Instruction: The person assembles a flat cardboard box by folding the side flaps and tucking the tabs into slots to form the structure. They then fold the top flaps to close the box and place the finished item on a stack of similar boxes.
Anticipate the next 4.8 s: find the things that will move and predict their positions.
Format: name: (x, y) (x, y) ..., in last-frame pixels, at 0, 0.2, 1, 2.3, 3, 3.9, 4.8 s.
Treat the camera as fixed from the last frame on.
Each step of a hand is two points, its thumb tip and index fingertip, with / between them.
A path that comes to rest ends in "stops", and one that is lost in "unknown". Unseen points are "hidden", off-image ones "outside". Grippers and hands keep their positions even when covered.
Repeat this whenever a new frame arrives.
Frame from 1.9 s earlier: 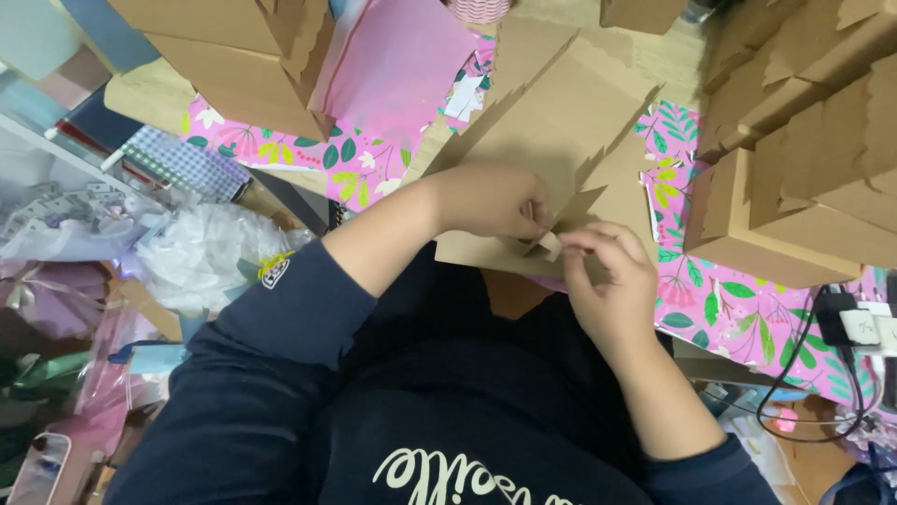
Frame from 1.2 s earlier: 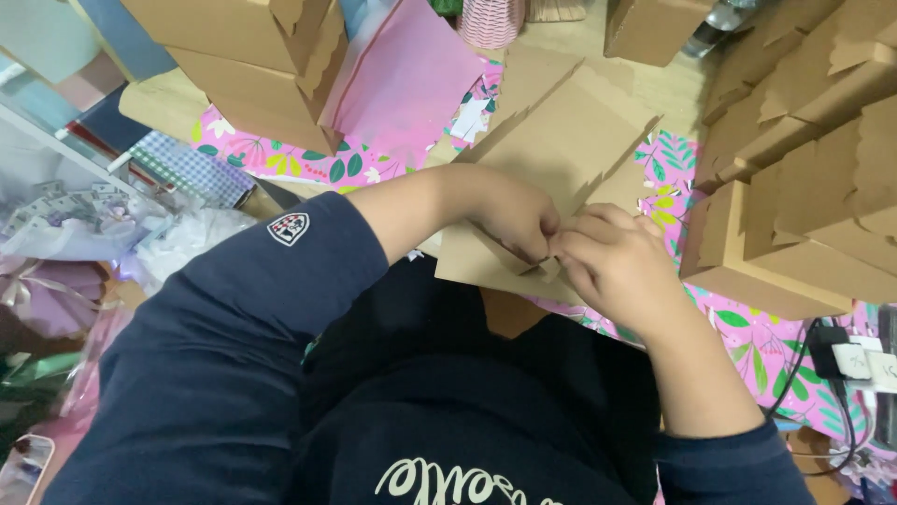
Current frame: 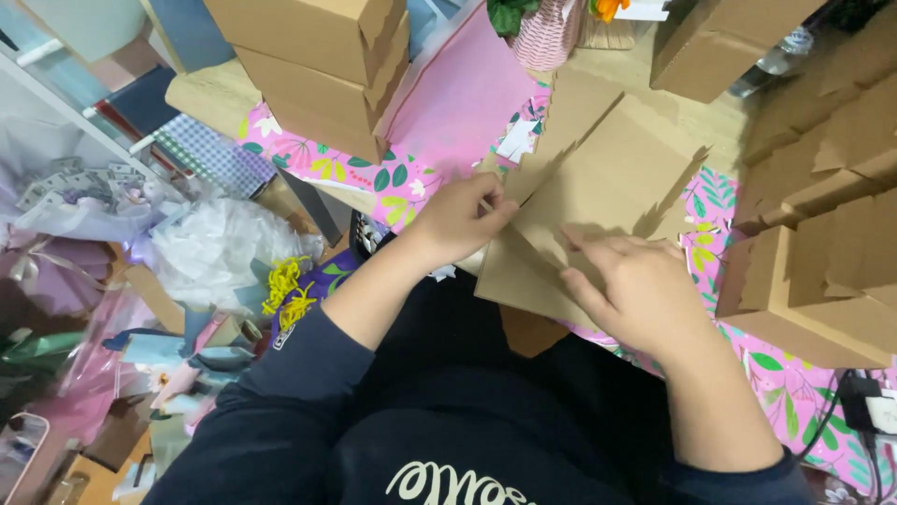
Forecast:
left hand: (513, 206)/(500, 213) (519, 217)/(510, 233) (524, 246)/(529, 262) (548, 262)/(546, 265) (552, 257)/(552, 266) (551, 272)/(537, 280) (544, 270)/(538, 283)
right hand: (567, 275)/(568, 245) (523, 282)/(536, 237) (549, 260)/(583, 225) (571, 252)/(574, 261) (577, 263)/(572, 255) (561, 271)/(562, 261) (568, 266)/(552, 280)

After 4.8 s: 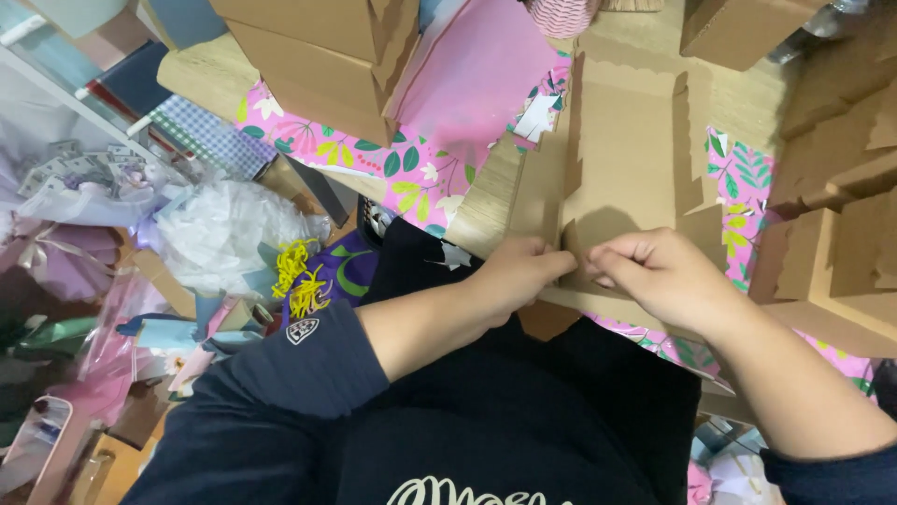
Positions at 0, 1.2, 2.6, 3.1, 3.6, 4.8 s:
brown cardboard box with scalloped lid: (634, 175) (638, 175) (643, 189) (612, 179) (617, 154) (565, 177)
left hand: (569, 262)/(562, 274) (545, 238)/(546, 224) (539, 242)/(542, 254) (557, 247)/(547, 205) (549, 262)/(533, 265) (608, 246)/(601, 242)
right hand: (596, 258)/(578, 272) (587, 258)/(584, 257) (675, 182)/(662, 174) (675, 200)/(671, 198) (675, 200)/(675, 222) (593, 246)/(587, 258)

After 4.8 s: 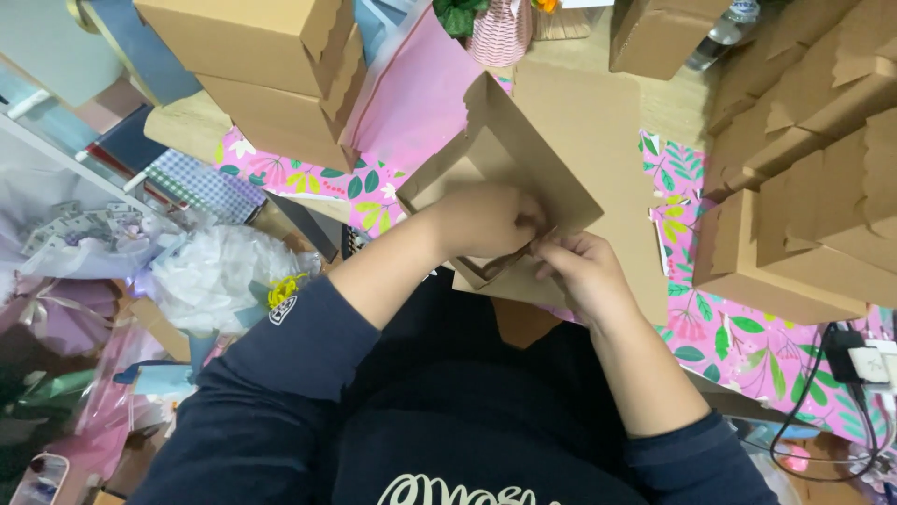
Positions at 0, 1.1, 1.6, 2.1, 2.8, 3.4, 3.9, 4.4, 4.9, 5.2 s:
brown cardboard box with scalloped lid: (498, 180) (500, 169) (505, 165) (499, 170) (506, 169) (475, 193) (493, 175) (529, 207) (534, 214) (536, 218)
left hand: (536, 233)/(536, 234) (538, 213)/(529, 214) (545, 216)/(536, 215) (545, 216)/(542, 210) (551, 233)/(543, 210) (529, 234)/(520, 236) (526, 228)/(537, 223) (456, 199)/(459, 194) (453, 213)/(442, 219) (454, 220)/(450, 223)
right hand: (534, 240)/(531, 252) (555, 237)/(559, 240) (554, 235)/(557, 241) (553, 233)/(557, 241) (559, 226)/(548, 229) (545, 228)/(543, 228) (544, 231)/(547, 227) (596, 207)/(596, 207) (613, 195)/(669, 174) (496, 239)/(508, 242)

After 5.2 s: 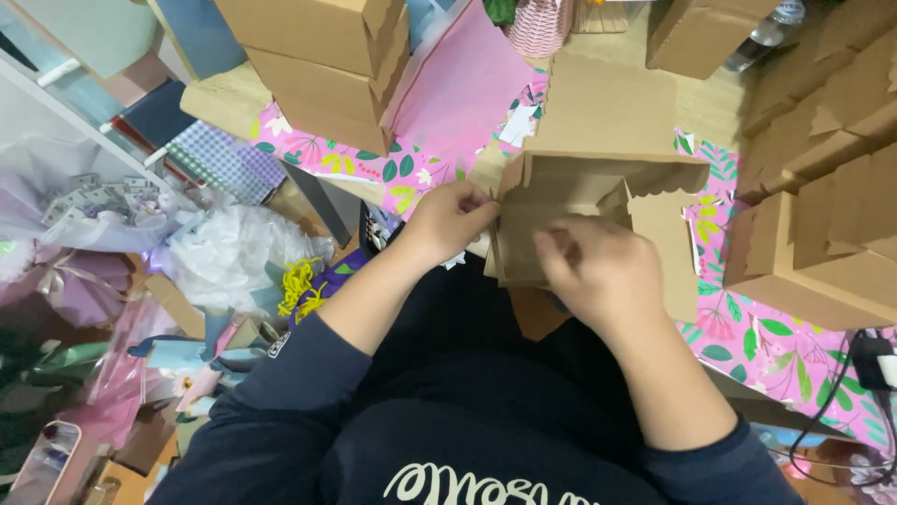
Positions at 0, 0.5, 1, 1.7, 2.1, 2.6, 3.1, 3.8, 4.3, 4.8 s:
brown cardboard box with scalloped lid: (577, 210) (583, 183) (590, 204) (595, 204) (596, 207) (596, 190) (596, 186) (597, 184) (594, 189) (592, 193)
left hand: (495, 209)/(488, 212) (495, 205)/(497, 213) (503, 192)/(504, 201) (505, 186)/(508, 193) (511, 188)/(503, 208) (510, 185)/(508, 203) (511, 180)/(510, 197) (510, 184)/(508, 201) (512, 190)/(508, 199) (504, 183)/(503, 194)
right hand: (542, 229)/(554, 233) (499, 208)/(519, 196) (515, 213)/(519, 207) (524, 202)/(532, 198) (510, 194)/(527, 185) (529, 186)/(543, 189) (533, 192)/(545, 196) (528, 190)/(545, 185) (533, 176)/(545, 176) (525, 177)/(532, 188)

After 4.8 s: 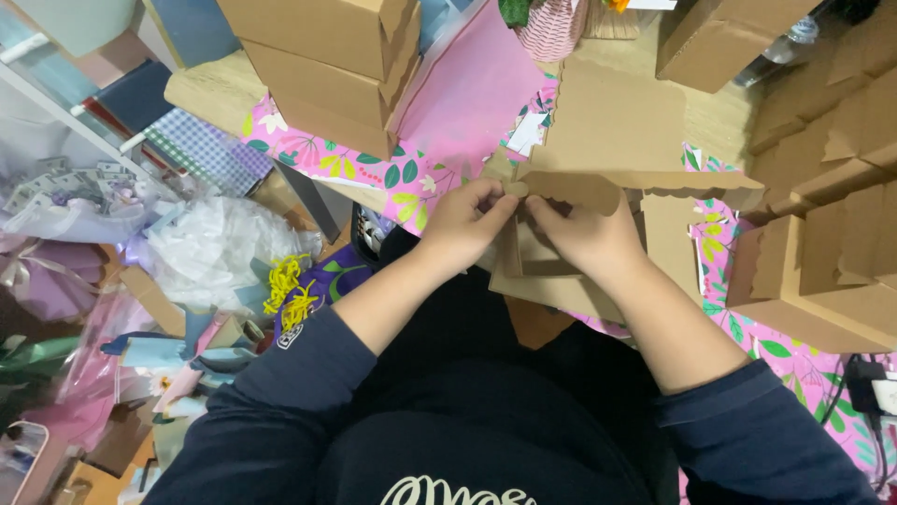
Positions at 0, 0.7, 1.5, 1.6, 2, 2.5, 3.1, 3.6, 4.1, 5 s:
brown cardboard box with scalloped lid: (603, 213) (616, 220) (611, 214) (608, 211) (601, 198) (598, 192) (595, 202) (598, 199) (600, 199) (604, 212)
left hand: (511, 198)/(509, 208) (519, 204)/(515, 213) (516, 206)/(513, 215) (518, 205)/(510, 212) (518, 209)/(506, 184) (524, 208)/(519, 161) (505, 191)/(502, 181) (522, 221)/(511, 202) (578, 238)/(570, 210) (571, 237)/(577, 229)
right hand: (535, 195)/(541, 206) (564, 214)/(533, 216) (543, 197)/(540, 175) (538, 197)/(534, 177) (520, 204)/(519, 191) (504, 212)/(514, 206) (582, 234)/(592, 211) (590, 216)/(590, 224) (623, 221)/(607, 261) (606, 240)/(587, 258)

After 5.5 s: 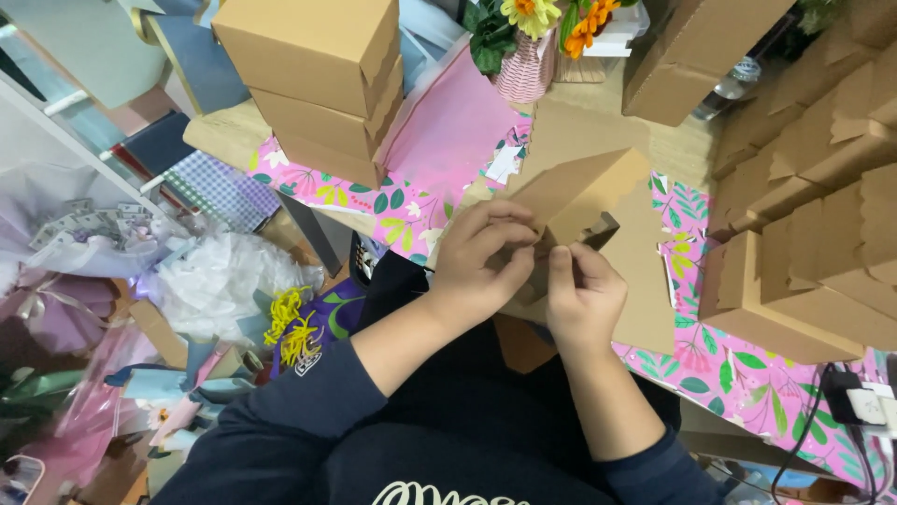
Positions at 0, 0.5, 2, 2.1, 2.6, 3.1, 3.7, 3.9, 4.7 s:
brown cardboard box with scalloped lid: (568, 217) (568, 224) (556, 221) (557, 221) (557, 223) (553, 216) (544, 216) stops
left hand: (523, 242)/(533, 238) (532, 243)/(540, 250) (526, 240)/(525, 252) (528, 239)/(524, 251) (529, 235)/(529, 253) (523, 240)/(521, 260) (526, 240)/(520, 255) (517, 239)/(514, 260) (517, 235)/(514, 251)
right hand: (561, 249)/(548, 258) (569, 256)/(555, 262) (556, 258)/(554, 260) (556, 259)/(558, 262) (549, 255)/(556, 249) stops

